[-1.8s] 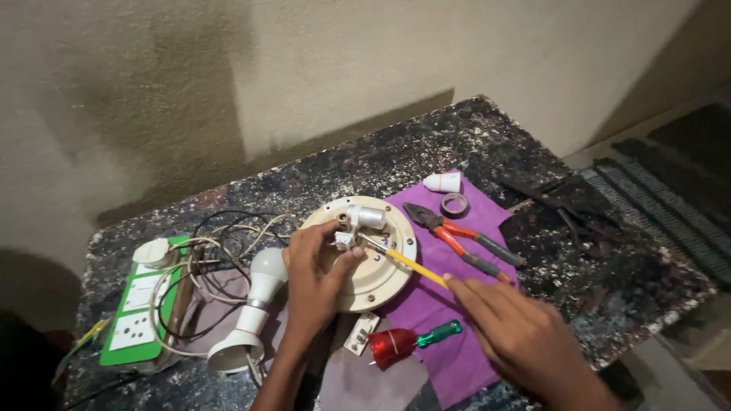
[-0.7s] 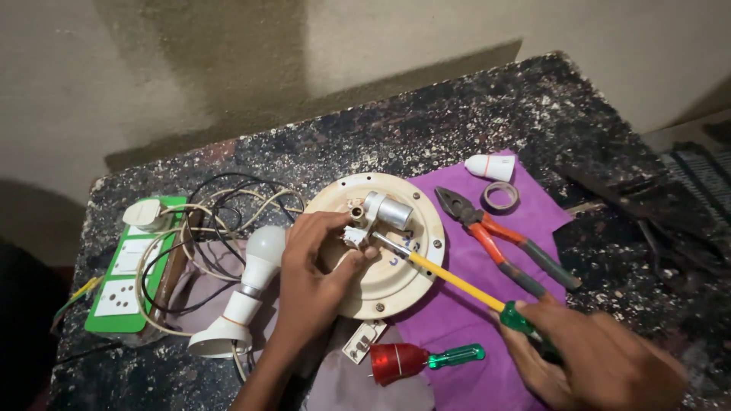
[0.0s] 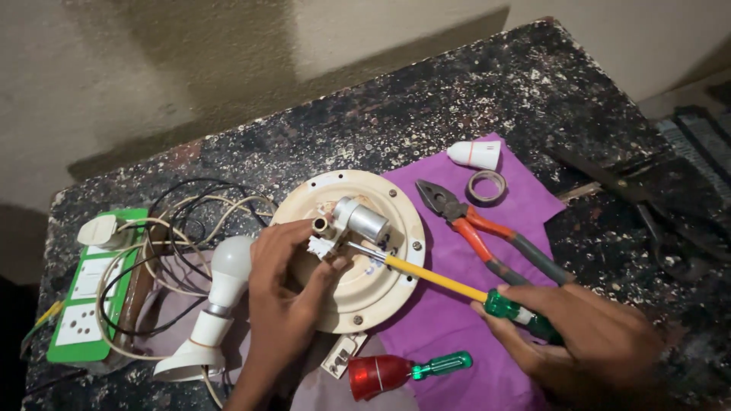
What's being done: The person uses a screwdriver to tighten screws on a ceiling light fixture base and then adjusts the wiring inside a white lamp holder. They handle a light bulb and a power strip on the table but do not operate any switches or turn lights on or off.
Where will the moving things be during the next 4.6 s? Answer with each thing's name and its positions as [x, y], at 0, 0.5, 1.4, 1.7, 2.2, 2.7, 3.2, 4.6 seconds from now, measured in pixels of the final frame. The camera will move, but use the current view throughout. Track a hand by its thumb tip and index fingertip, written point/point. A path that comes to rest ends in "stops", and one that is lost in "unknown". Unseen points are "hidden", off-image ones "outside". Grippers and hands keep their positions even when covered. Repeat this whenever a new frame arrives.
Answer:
yellow-shaft screwdriver with green handle: [466, 291] [458, 300] [462, 297] [461, 291] [459, 291] [453, 294] [449, 292] [380, 246]
round cream fixture base with capacitor: [347, 250] [346, 251] [348, 252] [348, 252] [346, 253] [351, 253] [347, 256] [293, 263]
left hand: [338, 261]/[318, 228] [332, 262]/[318, 223] [335, 266]/[318, 224] [336, 267]/[321, 225] [333, 266]/[320, 225] [333, 266]/[324, 228] [333, 265]/[314, 228] [320, 294]/[314, 278]
right hand: [498, 327]/[510, 298] [488, 321]/[503, 301] [490, 322]/[513, 302] [485, 326]/[497, 323] [499, 316]/[509, 301] [485, 330]/[497, 323] [475, 334]/[471, 287] [424, 252]/[437, 191]

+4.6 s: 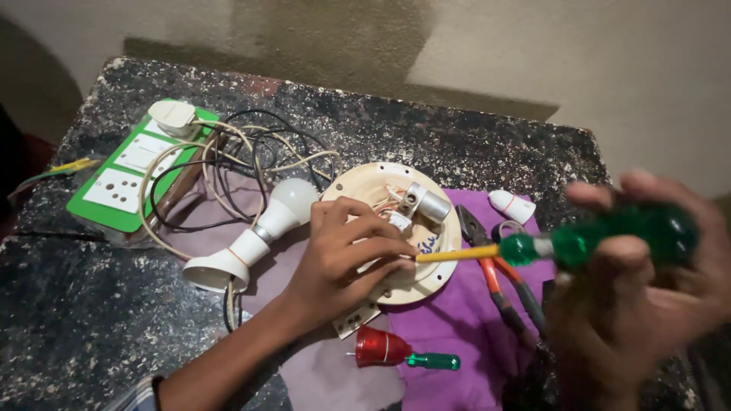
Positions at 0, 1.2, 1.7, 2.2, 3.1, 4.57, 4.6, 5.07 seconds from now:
yellow-shaft screwdriver with green handle: [525, 249] [526, 275] [541, 287] [486, 284] [539, 282] [562, 308] [566, 312] [569, 314]
round cream fixture base with capacitor: [394, 233] [382, 236] [372, 239] [371, 248] [389, 240] [399, 238] [399, 239] [412, 242]
left hand: [404, 269]/[408, 254] [380, 233]/[396, 242] [350, 205]/[387, 236] [354, 206]/[388, 220] [611, 160]/[553, 250] [712, 315]/[619, 357] [717, 319]/[622, 362] outside
right hand: [600, 266]/[596, 227] [609, 304]/[547, 247] [634, 308]/[558, 263] [564, 309]/[491, 274] [404, 227]/[413, 199] [396, 213]/[415, 182] [396, 212]/[415, 181] [397, 209]/[416, 175]

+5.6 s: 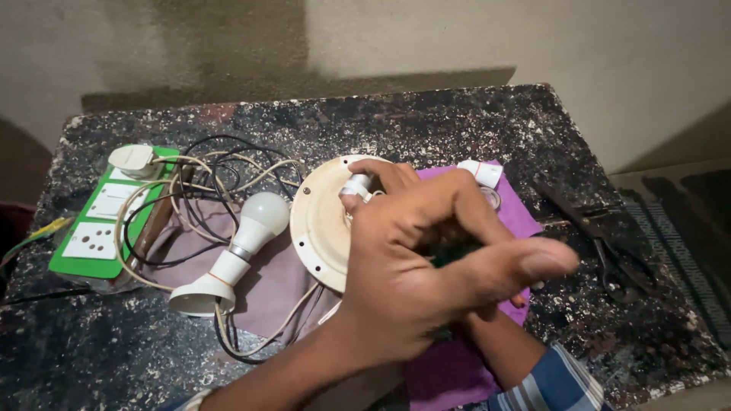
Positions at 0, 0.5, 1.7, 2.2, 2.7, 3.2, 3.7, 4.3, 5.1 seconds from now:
round cream fixture base with capacitor: [346, 223] [306, 224] [349, 216] [346, 216] [354, 217] [347, 219] [353, 219] [335, 210] [356, 238]
left hand: [531, 226]/[493, 260] [425, 119]/[442, 214] [503, 194]/[480, 274] [506, 200]/[464, 297] [537, 243]/[465, 333] [482, 177]/[477, 264] [502, 197]/[482, 278] [474, 173]/[442, 265] [207, 34]/[265, 178]
right hand: [398, 202]/[404, 204] [366, 210]/[397, 225] [366, 205]/[361, 185] [362, 212]/[366, 184] [356, 211]/[364, 177] [349, 214]/[357, 176] [352, 224]/[361, 185] [354, 215]/[364, 176] [345, 221]/[390, 142]

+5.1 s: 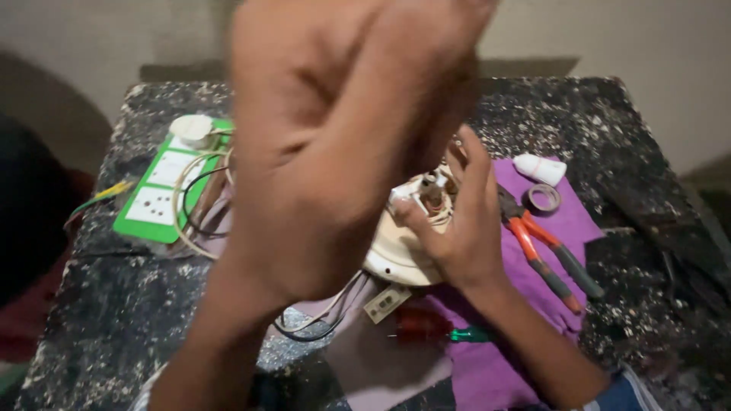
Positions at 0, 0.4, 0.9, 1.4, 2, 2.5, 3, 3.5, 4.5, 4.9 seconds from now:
yellow-shaft screwdriver with green handle: hidden hidden hidden hidden [449, 169] [433, 164] hidden hidden hidden hidden
round cream fixture base with capacitor: [407, 226] [398, 219] [414, 233] [429, 252] [419, 249] [418, 237] [424, 248] [459, 263] [436, 268] [355, 197]
left hand: outside/[365, 150] outside/[379, 144] [459, 40]/[415, 206] [495, 74]/[472, 201] [463, 65]/[453, 181] [445, 53]/[444, 167] [449, 69]/[454, 188] [513, 124]/[503, 245] [536, 118]/[477, 219] [576, 182]/[491, 265]
right hand: [395, 207]/[450, 129] [415, 259]/[416, 146] [432, 239]/[423, 190] [429, 235]/[421, 177] [429, 238]/[417, 166] [429, 240]/[416, 165] [427, 239]/[414, 168] [427, 238]/[427, 169] [418, 231]/[420, 197] [420, 227]/[430, 207]

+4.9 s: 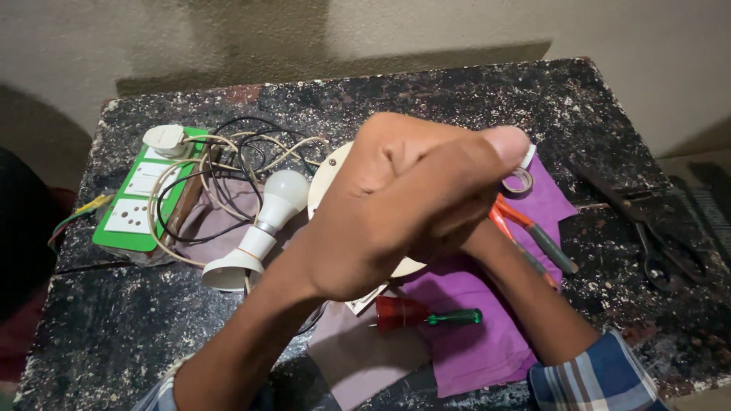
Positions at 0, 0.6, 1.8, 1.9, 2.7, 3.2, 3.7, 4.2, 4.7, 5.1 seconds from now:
yellow-shaft screwdriver with green handle: hidden hidden [420, 172] [420, 172] [439, 205] [329, 199] [287, 164] [155, 105] [54, 299] [237, 179]
round cream fixture base with capacitor: [329, 188] [414, 251] [324, 190] [325, 191] [342, 193] [369, 210] [378, 208] [376, 207] [407, 197] [373, 199]
left hand: [493, 144]/[427, 230] [431, 105]/[441, 170] [482, 186]/[429, 224] [479, 191]/[425, 228] [502, 239]/[426, 258] [315, 128]/[320, 191] [194, 119]/[242, 164] [277, 50]/[254, 179] [258, 77]/[212, 215] [340, 131]/[278, 251]
right hand: [395, 212]/[404, 192] [381, 222]/[380, 169] [402, 224]/[394, 178] [403, 225]/[395, 179] [415, 239]/[402, 195] [380, 223]/[383, 162] [380, 221]/[376, 143] [417, 214]/[405, 156] [331, 264]/[318, 241] [337, 253]/[332, 225]

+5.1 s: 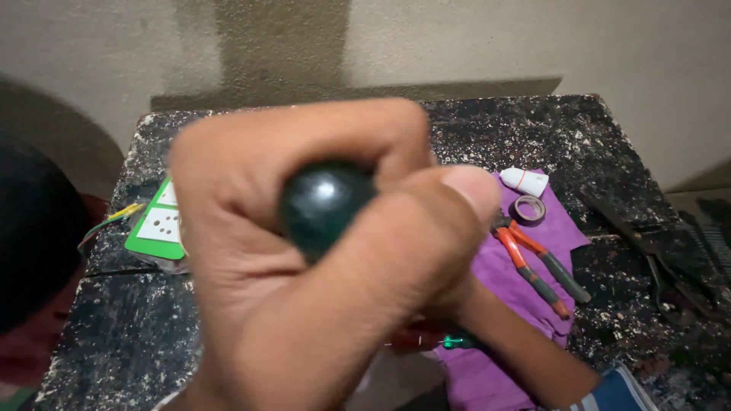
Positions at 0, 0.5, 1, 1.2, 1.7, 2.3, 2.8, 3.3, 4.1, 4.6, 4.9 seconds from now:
yellow-shaft screwdriver with green handle: [328, 208] [473, 213] [460, 191] [455, 182] [438, 191] [435, 242] [459, 191] [428, 286] [473, 177] hidden hidden
round cream fixture base with capacitor: [395, 218] [353, 218] [351, 212] [350, 211] [395, 271] [393, 260] [348, 218] [381, 200] [340, 213] [345, 207] [354, 198]
left hand: [421, 173]/[354, 270] [554, 213]/[489, 261] [517, 210]/[477, 255] [515, 207]/[468, 240] [519, 225]/[450, 250] [501, 217]/[478, 247] [544, 181]/[486, 252] [473, 350]/[371, 316] [535, 165]/[526, 210] [517, 186]/[472, 242] [498, 213]/[444, 256]
right hand: [357, 268]/[355, 241] [406, 230]/[415, 200] [419, 238]/[432, 212] [418, 247]/[429, 223] [415, 213]/[420, 194] [402, 241]/[416, 201] [414, 215]/[423, 185] [409, 211]/[405, 186] [403, 213]/[425, 191] [405, 233]/[415, 215] [399, 224]/[408, 201]

